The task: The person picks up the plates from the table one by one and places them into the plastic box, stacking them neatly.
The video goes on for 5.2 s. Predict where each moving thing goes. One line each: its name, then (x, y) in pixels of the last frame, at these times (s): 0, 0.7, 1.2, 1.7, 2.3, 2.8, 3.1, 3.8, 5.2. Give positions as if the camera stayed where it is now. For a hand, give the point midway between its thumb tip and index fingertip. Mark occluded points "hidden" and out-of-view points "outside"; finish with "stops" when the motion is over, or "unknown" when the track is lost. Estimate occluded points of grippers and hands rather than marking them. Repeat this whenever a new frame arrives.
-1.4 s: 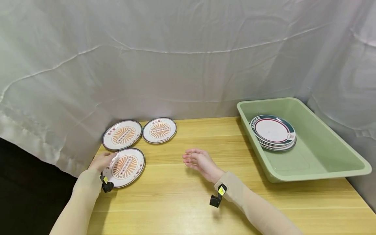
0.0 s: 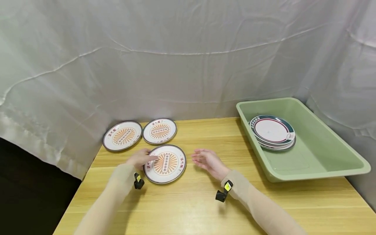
white plate with orange sunburst: (165, 164) (183, 162) (192, 161) (195, 161) (197, 162) (197, 158) (196, 154) (198, 146) (208, 143)
left hand: (156, 155) (173, 159) (182, 158) (186, 153) (187, 149) (184, 147) (183, 145) (184, 138) (195, 138)
right hand: (197, 153) (213, 149) (220, 147) (224, 146) (226, 145) (228, 144) (227, 144) (225, 143) (227, 133)

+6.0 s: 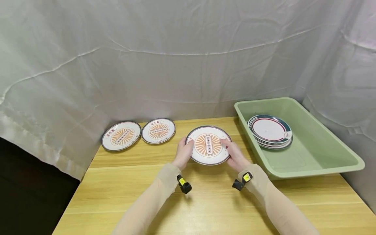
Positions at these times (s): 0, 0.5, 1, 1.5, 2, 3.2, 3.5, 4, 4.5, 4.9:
white plate with orange sunburst: (209, 145) (210, 147) (213, 147) (215, 146) (219, 143) (236, 128) (246, 126) (265, 123) (279, 123) (281, 124)
left hand: (193, 137) (192, 138) (195, 140) (195, 138) (194, 136) (214, 134) (223, 134) (242, 137) (259, 143) (269, 153)
right hand: (220, 139) (221, 143) (224, 144) (228, 144) (233, 142) (252, 128) (261, 126) (279, 124) (294, 125) (296, 127)

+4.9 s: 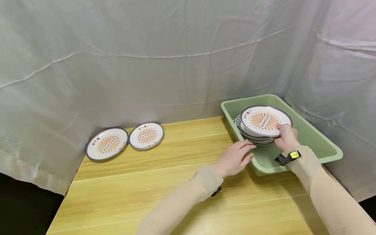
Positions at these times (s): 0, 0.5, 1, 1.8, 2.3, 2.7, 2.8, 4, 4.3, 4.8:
white plate with orange sunburst: (266, 121) (264, 121) (263, 121) (259, 123) stops

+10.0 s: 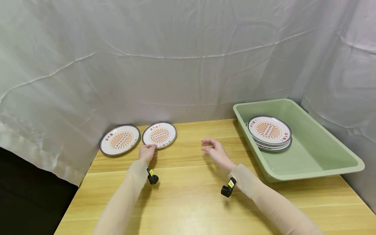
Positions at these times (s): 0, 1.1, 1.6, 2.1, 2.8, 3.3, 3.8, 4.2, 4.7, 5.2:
white plate with orange sunburst: (159, 135) (173, 143) (173, 144) (175, 145) (176, 147) (178, 149) (181, 152) (182, 152) (184, 153) (187, 148)
left hand: (157, 146) (161, 147) (164, 148) (165, 151) (165, 149) (167, 149) (170, 149) (171, 146) (171, 144) (173, 141)
right hand: (204, 145) (206, 147) (207, 146) (206, 146) (205, 147) (206, 148) (209, 148) (211, 148) (212, 148) (214, 147)

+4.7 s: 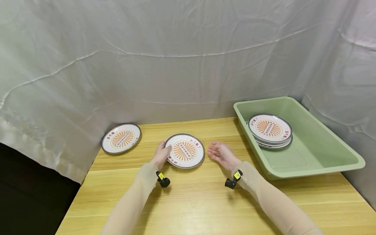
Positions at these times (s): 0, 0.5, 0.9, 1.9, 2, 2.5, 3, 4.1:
white plate with orange sunburst: (184, 151) (188, 147) (190, 142) (199, 143) (199, 144) (203, 145) (205, 146) (211, 138)
left hand: (171, 142) (173, 139) (175, 135) (183, 136) (184, 136) (186, 140) (188, 140) (189, 135)
right hand: (212, 146) (214, 145) (214, 145) (218, 135) (218, 135) (215, 139) (217, 144) (225, 137)

